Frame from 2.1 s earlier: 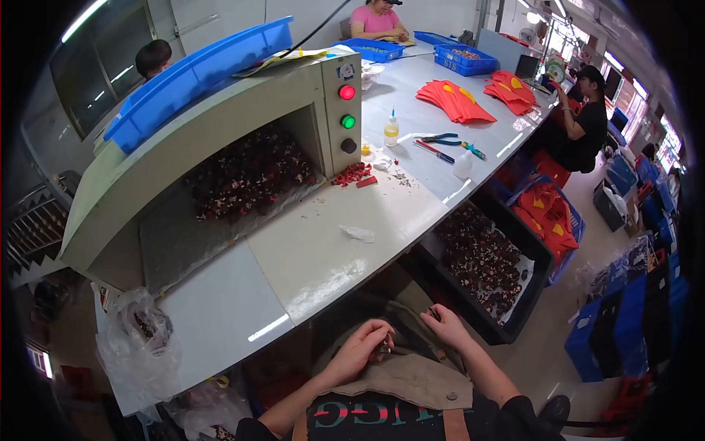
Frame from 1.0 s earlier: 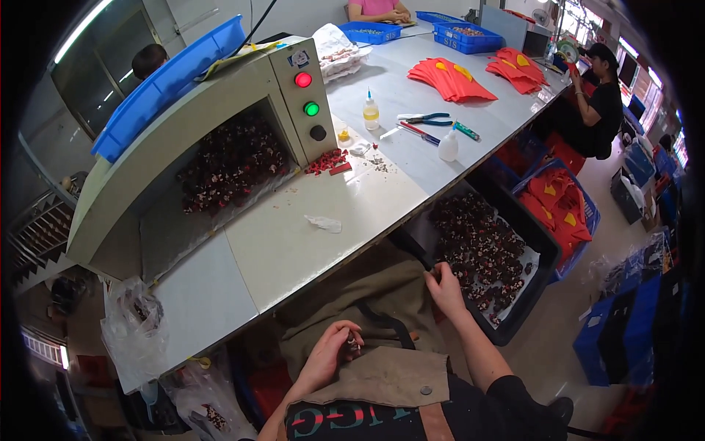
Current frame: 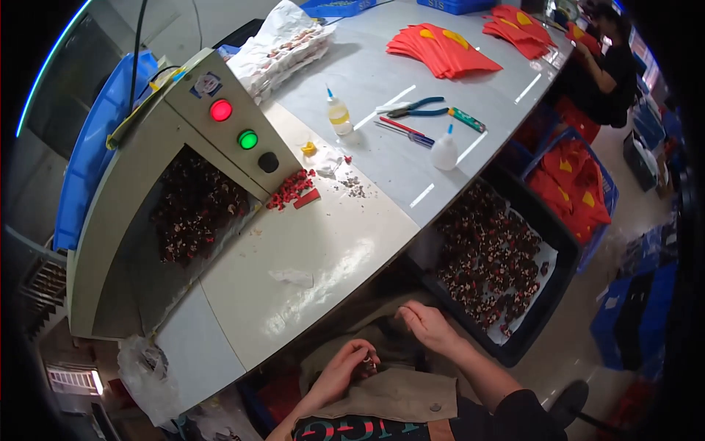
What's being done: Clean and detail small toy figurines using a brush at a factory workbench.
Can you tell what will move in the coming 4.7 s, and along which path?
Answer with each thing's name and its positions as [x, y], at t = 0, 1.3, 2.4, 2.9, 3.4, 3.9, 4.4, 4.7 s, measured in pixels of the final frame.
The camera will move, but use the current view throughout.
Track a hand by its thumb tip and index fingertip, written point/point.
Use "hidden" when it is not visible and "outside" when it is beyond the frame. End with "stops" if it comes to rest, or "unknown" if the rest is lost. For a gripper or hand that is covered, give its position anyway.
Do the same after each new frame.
small brown figurine with red bow: [367, 363] [352, 368] [356, 372] stops
left hand: [362, 346]/[371, 349] [353, 381]/[353, 351] [358, 384]/[358, 361] stops
right hand: [401, 313]/[400, 313] [364, 375]/[369, 368] [369, 377]/[377, 370] stops

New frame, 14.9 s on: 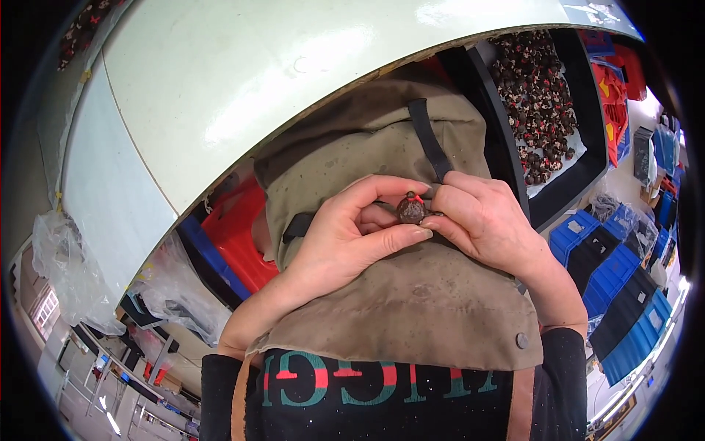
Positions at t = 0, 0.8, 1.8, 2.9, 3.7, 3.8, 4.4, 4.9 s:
small brown figurine with red bow: hidden hidden [417, 208] [410, 209] [408, 209] [408, 209] [402, 203] [434, 180]
thin dark detailing tool: [434, 213] [436, 209] [473, 165] [437, 210] [431, 213] [430, 212] [426, 204] [521, 70]
right hand: [428, 224]/[443, 211] [430, 223]/[446, 207] [450, 169]/[462, 163] [428, 223]/[435, 215] [426, 221]/[437, 212] [427, 221]/[437, 213] [426, 215]/[440, 208] [510, 63]/[507, 63]

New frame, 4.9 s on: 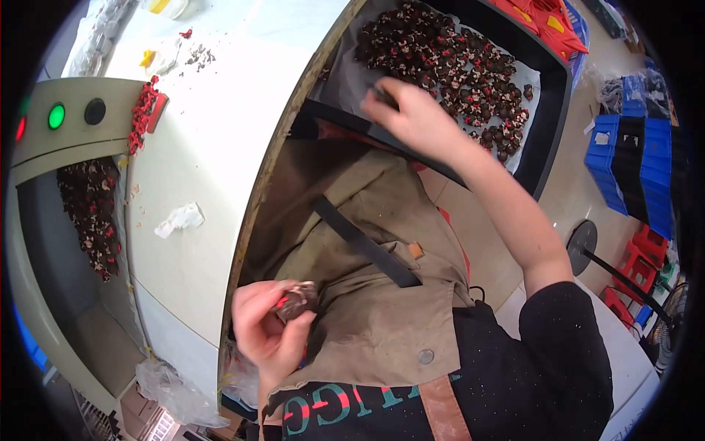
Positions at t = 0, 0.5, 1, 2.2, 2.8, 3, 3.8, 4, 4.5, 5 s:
small brown figurine with red bow: [296, 300] [242, 240] [243, 238] [230, 229] [239, 229] [247, 224] [313, 275] [319, 282] [331, 287] [335, 286]
thin dark detailing tool: [384, 97] hidden hidden hidden hidden hidden [340, 209] [325, 242] [352, 276] [354, 279]
black smartphone: hidden hidden hidden [346, 67] [345, 80] [350, 88] stops
left hand: [310, 309]/[275, 289] [253, 243]/[219, 221] [253, 244]/[219, 221] [235, 236]/[199, 215] [250, 235]/[211, 213] [256, 230]/[220, 209] [311, 283]/[302, 252] [315, 289]/[307, 260] [339, 303]/[322, 271] [341, 304]/[326, 273]
right hand: [365, 107]/[372, 102] [322, 44]/[316, 37] [359, 44]/[350, 37] [372, 97]/[356, 81] [363, 90]/[338, 79] [363, 47]/[355, 32] [348, 216]/[347, 216] [333, 249]/[335, 246] [351, 285]/[355, 276] [351, 287]/[358, 278]

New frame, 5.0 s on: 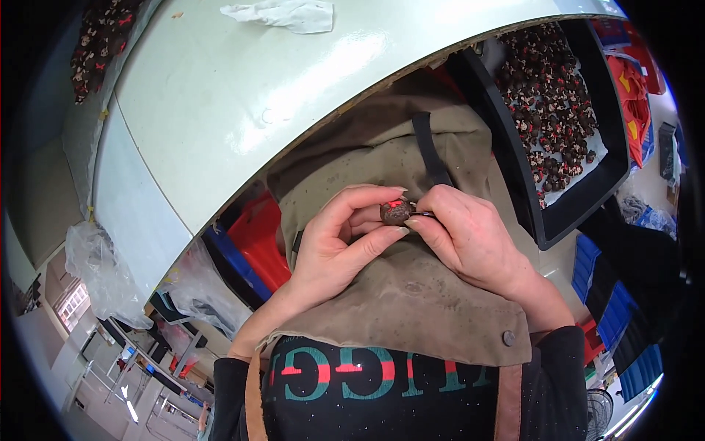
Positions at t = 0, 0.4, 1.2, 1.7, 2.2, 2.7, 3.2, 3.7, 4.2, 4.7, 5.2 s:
small brown figurine with red bow: [397, 212] [395, 211] [395, 211] [395, 209] [392, 211] [382, 210] [404, 204] [391, 218] [389, 218] [389, 224] [387, 224]
thin dark detailing tool: [422, 214] [420, 214] [417, 214] [418, 211] [414, 213] [415, 213] [416, 213] [417, 213] [411, 216] [409, 222] [406, 220]
left hand: [393, 237]/[393, 191] [393, 236]/[393, 194] [390, 231]/[394, 195] [392, 229]/[396, 192] [391, 231]/[392, 195] [379, 231]/[375, 194] [392, 213]/[399, 167] [379, 224]/[395, 183] [381, 228]/[396, 185] [383, 236]/[393, 194] [383, 235]/[394, 194]
right hand: [415, 221]/[427, 216] [415, 222]/[427, 218] [414, 221]/[428, 216] [416, 219]/[428, 213] [413, 219]/[426, 216] [399, 226]/[416, 218] [428, 169]/[427, 160] [415, 221]/[421, 212] [410, 224]/[424, 214] [411, 230]/[430, 223] [408, 230]/[429, 223]

